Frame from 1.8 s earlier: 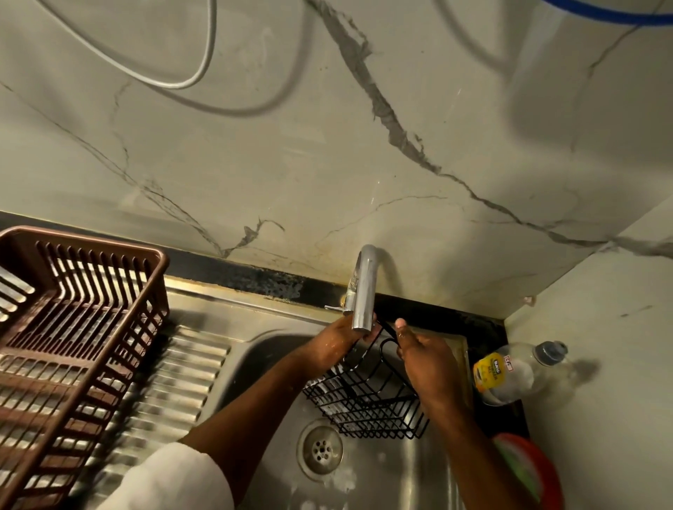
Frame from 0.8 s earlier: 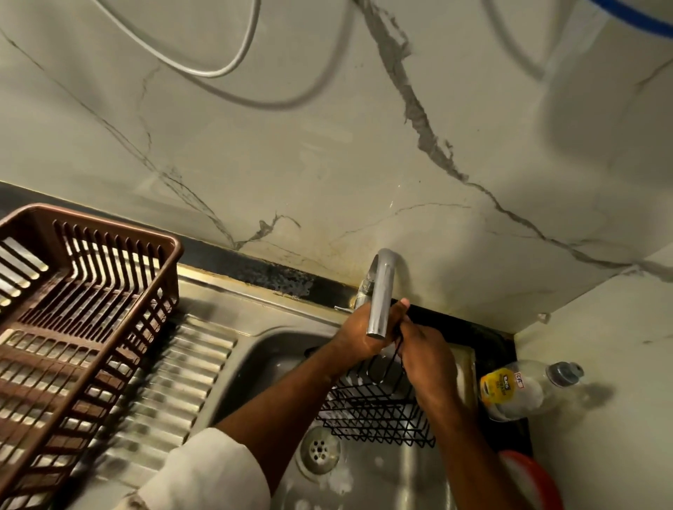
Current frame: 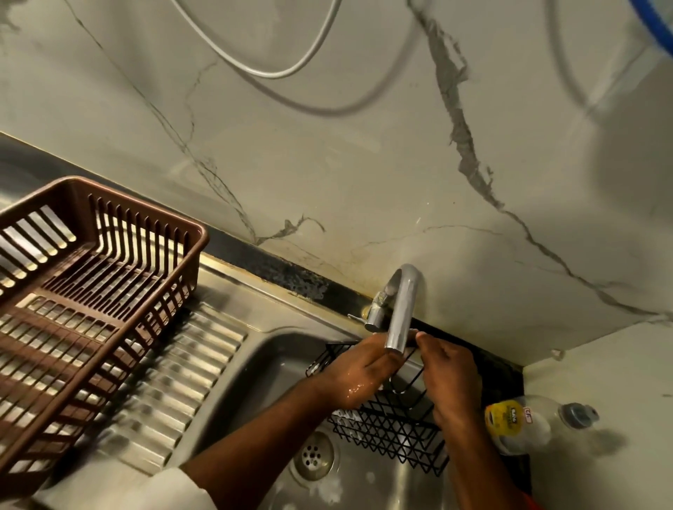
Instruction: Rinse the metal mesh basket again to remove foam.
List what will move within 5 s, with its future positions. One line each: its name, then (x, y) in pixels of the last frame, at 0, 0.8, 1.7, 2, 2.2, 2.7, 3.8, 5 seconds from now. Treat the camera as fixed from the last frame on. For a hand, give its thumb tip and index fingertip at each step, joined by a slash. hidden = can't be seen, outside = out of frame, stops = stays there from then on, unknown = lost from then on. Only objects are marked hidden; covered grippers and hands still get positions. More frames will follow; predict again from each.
black wire mesh basket: (384, 408) (376, 408) (373, 413) (378, 420) (377, 412) (401, 424) (411, 444) (365, 447)
left hand: (406, 349)/(416, 338) (370, 333)/(380, 344) (400, 345)/(396, 351) (398, 352)/(397, 345) (404, 355)/(399, 353) (380, 341)/(381, 344) (389, 341)/(393, 346) (400, 345)/(397, 341)
right hand: (422, 332)/(411, 353) (424, 335)/(418, 356) (423, 340)/(417, 363) (418, 345)/(413, 370) (416, 342)/(404, 359) (456, 364)/(447, 379) (497, 405)/(484, 416) (403, 363)/(386, 378)

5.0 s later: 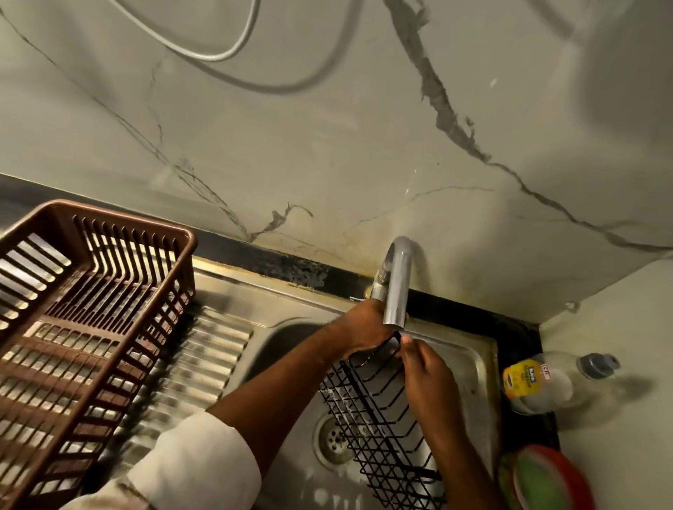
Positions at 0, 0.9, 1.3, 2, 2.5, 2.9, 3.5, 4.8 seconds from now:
black wire mesh basket: (381, 426) (375, 393) (380, 397) (378, 409) (379, 416) (389, 406) (389, 419) (383, 421)
left hand: (404, 320)/(401, 317) (382, 308)/(364, 331) (408, 322)/(396, 320) (385, 320)/(383, 314) (397, 320)/(397, 326) (381, 307)/(400, 336) (396, 316)/(400, 328) (392, 360)/(406, 315)
right hand: (407, 338)/(393, 355) (413, 323)/(400, 331) (418, 310)/(401, 319) (425, 324)/(413, 350) (441, 339)/(425, 346) (484, 346)/(472, 357) (465, 365)/(453, 365) (473, 370)/(457, 375)

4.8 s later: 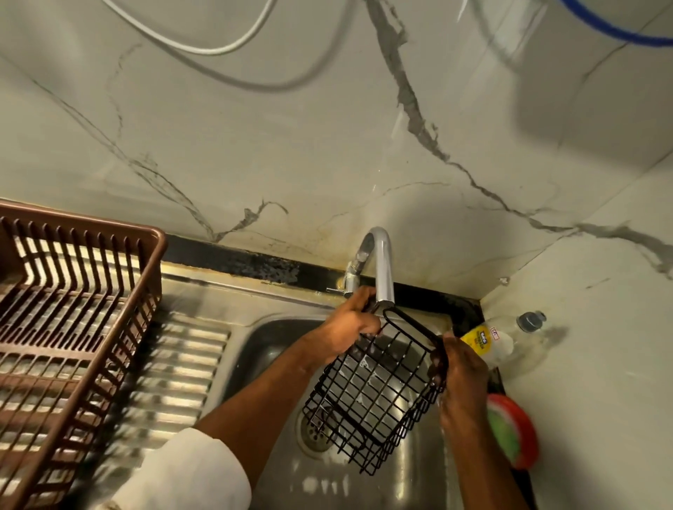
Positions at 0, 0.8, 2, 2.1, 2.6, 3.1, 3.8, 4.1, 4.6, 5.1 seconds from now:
black wire mesh basket: (376, 391) (378, 376) (356, 373) (357, 371) (359, 365) (361, 368) (375, 356) (374, 359) (372, 360) (349, 368)
left hand: (381, 335)/(386, 296) (391, 302)/(399, 307) (372, 283)/(378, 310) (369, 285)/(376, 306) (366, 287)/(362, 298) (370, 292)/(369, 302) (370, 299)/(364, 298) (382, 293)/(370, 287) (387, 300)/(383, 299) (320, 311)/(324, 341)
right hand: (446, 335)/(434, 342) (400, 330)/(393, 329) (356, 373)/(384, 300) (357, 369)/(381, 301) (371, 358)/(407, 283) (367, 364)/(405, 286) (389, 354)/(428, 279) (380, 356)/(421, 282) (384, 364)/(417, 287) (370, 321)/(381, 277)

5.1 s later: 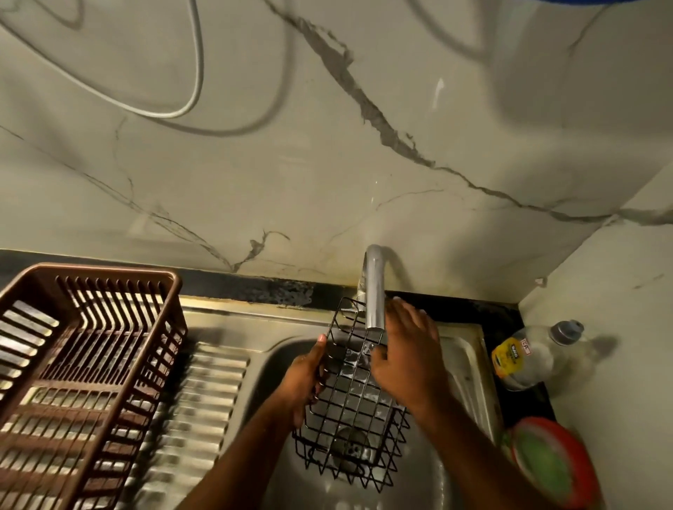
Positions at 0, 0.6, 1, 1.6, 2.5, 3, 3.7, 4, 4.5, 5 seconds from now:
black wire mesh basket: (355, 394) (371, 395) (369, 386) (357, 370) (358, 400) (368, 412) (379, 395) (388, 397) (375, 389) (392, 403)
left hand: (324, 336)/(332, 366) (323, 346)/(347, 368) (331, 335)/(345, 365) (314, 329)/(327, 356) (314, 361)/(302, 397) (300, 401)/(286, 351) (311, 434)/(325, 387) (318, 428)/(333, 384) (309, 417)/(324, 375) (324, 434)/(340, 388)
right hand: (373, 344)/(383, 296) (319, 352)/(360, 309) (297, 442)/(340, 381) (312, 395)/(348, 342) (388, 350)/(388, 368) (430, 414)/(416, 382) (376, 372)/(377, 370) (342, 371)/(324, 365) (401, 369)/(392, 363) (335, 375)/(331, 367)

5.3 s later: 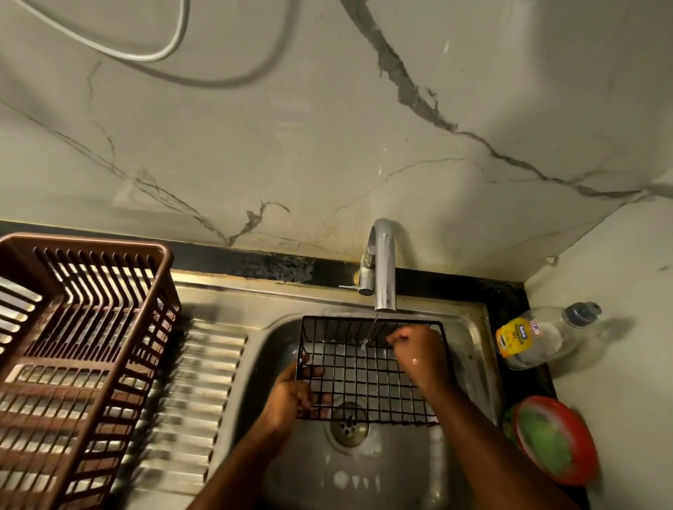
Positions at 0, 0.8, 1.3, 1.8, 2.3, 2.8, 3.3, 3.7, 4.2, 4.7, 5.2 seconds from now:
black wire mesh basket: (370, 369) (366, 367) (346, 388) (361, 416) (386, 416) (382, 403) (380, 398) (366, 388) (376, 394) (369, 405) (390, 393)
left hand: (309, 406)/(320, 362) (310, 398)/(315, 356) (311, 430)/(303, 392) (338, 419)/(333, 379) (348, 420)/(361, 386) (347, 407)/(353, 375) (344, 403)/(350, 375) (334, 388)/(335, 363) (321, 391)/(295, 350) (313, 395)/(322, 363) (321, 393)/(335, 372)
right hand: (395, 339)/(390, 341) (393, 335)/(394, 339) (416, 377)/(409, 361) (389, 351)/(380, 355) (345, 356)/(344, 346) (377, 348)/(379, 345) (370, 337)/(377, 332) (383, 359)/(401, 321) (387, 376)/(382, 386) (374, 364)/(369, 375) (348, 375)/(335, 357)

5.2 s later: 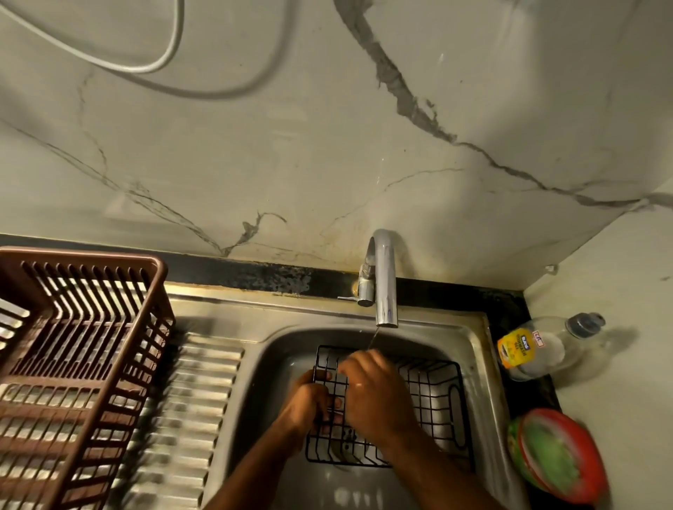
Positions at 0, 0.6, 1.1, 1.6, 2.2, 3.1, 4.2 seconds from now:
black wire mesh basket: (391, 408) (391, 395) (368, 391) (362, 387) (342, 414) (377, 427) (374, 415)
left hand: (320, 408)/(335, 386) (321, 398)/(335, 385) (304, 396)/(316, 373) (302, 395)/(316, 373) (299, 442)/(303, 416) (339, 423)/(346, 386) (339, 410)/(341, 371)
right hand: (348, 390)/(335, 371) (355, 364)/(355, 362) (400, 357)/(401, 359) (379, 352)/(370, 353) (411, 383)/(406, 381) (347, 372)/(335, 367) (372, 345)/(377, 341)

